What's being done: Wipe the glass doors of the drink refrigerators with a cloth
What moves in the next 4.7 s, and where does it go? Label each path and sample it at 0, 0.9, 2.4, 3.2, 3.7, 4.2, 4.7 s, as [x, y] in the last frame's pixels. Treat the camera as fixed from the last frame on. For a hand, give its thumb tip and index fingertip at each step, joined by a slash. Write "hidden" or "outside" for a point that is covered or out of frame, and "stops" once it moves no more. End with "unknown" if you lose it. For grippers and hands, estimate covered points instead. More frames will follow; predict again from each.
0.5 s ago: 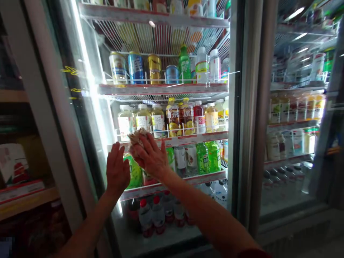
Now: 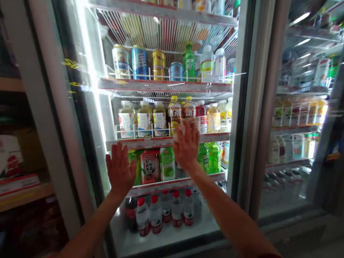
small pale cloth: [184, 130] [242, 132] [177, 151] [228, 143] [231, 147] [223, 150] [212, 149]
right hand: [176, 142]/[177, 128] [222, 141]/[229, 129] [178, 166]/[174, 154] [212, 151]/[217, 139] [216, 155]/[221, 143] [209, 160]/[212, 149] [201, 161]/[202, 149]

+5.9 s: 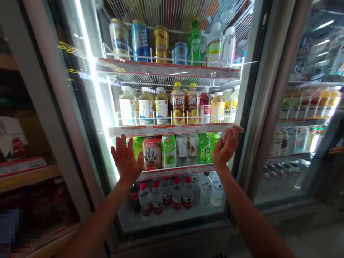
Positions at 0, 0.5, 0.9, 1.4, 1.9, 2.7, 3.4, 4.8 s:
small pale cloth: [232, 133] [234, 135] [215, 141] [194, 148] [181, 151] [225, 127] [161, 139] [232, 135]
right hand: [217, 141]/[223, 128] [218, 144]/[224, 132] [207, 153]/[207, 142] [195, 161]/[191, 151] [187, 163]/[181, 153] [209, 139]/[214, 125] [165, 155]/[158, 144] [215, 146]/[219, 133]

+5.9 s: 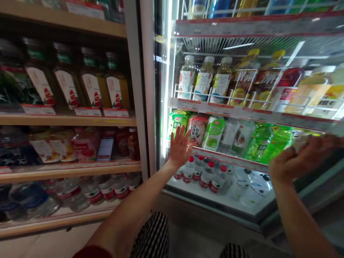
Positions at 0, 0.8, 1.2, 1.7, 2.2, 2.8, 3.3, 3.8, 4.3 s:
small pale cloth: [312, 142] [197, 130] [172, 145] [168, 137] [213, 121] [222, 148] [227, 165] [279, 172] [303, 170]
left hand: [191, 145]/[190, 130] [168, 152]/[167, 139] [161, 152]/[159, 139] [156, 150]/[153, 136] [179, 157]/[180, 143] [201, 165]/[206, 151] [216, 171]/[224, 159] [229, 177]/[239, 166] [213, 171]/[220, 159]
right hand: [282, 151]/[302, 138] [197, 144]/[189, 135] [175, 151]/[167, 145] [173, 146]/[165, 139] [208, 144]/[202, 133] [222, 160]/[216, 151] [234, 171]/[227, 161] [276, 178]/[279, 164] [281, 176]/[295, 166]

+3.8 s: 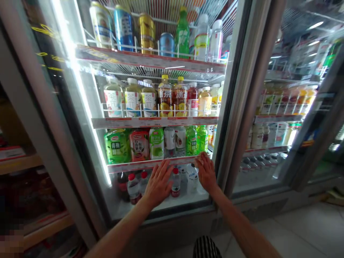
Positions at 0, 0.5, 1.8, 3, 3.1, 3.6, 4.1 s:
small pale cloth: [201, 158] [210, 152] [90, 137] [162, 113] [173, 103] [183, 116] [171, 129]
left hand: [170, 178]/[174, 166] [156, 180]/[159, 166] [90, 176]/[83, 160] [134, 139]/[131, 125] stops
right hand: [202, 163]/[199, 153] [204, 161]/[205, 151] [100, 156]/[85, 149] [161, 132]/[154, 121] [167, 126]/[162, 113] [182, 131]/[177, 119] [180, 135]/[173, 125]

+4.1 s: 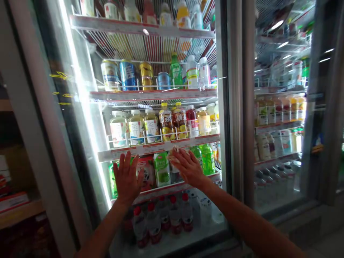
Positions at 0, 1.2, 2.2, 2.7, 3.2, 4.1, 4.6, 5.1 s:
small pale cloth: [176, 156] [204, 133] [197, 145] [212, 133] [155, 141] [80, 130] [74, 131] [85, 122]
right hand: [186, 160]/[178, 151] [202, 148]/[199, 136] [199, 152]/[194, 141] [204, 149]/[203, 137] [161, 162]/[163, 141] [189, 140]/[188, 125] unknown

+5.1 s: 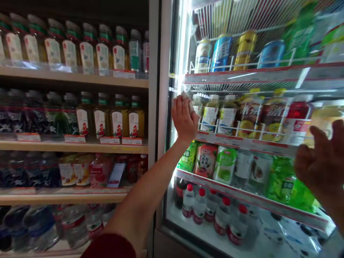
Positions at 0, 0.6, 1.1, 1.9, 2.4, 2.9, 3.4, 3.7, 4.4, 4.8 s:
small pale cloth: [184, 100] [254, 134] [272, 139] [318, 143] [294, 102] [259, 75] [266, 144] [234, 144] [203, 146] [214, 162]
left hand: [198, 117]/[195, 102] [240, 146]/[256, 136] [254, 147]/[278, 144] [284, 136]/[316, 129] [280, 123]/[306, 111] [263, 113]/[280, 95] [245, 142]/[269, 133] [224, 155]/[242, 150] [199, 157]/[209, 151] [203, 162]/[214, 158]
right hand: [302, 146]/[312, 126] [298, 146]/[316, 126] [335, 145]/outside outside outside [343, 150]/outside [338, 150]/outside [337, 150]/outside [335, 150]/outside [335, 150]/outside

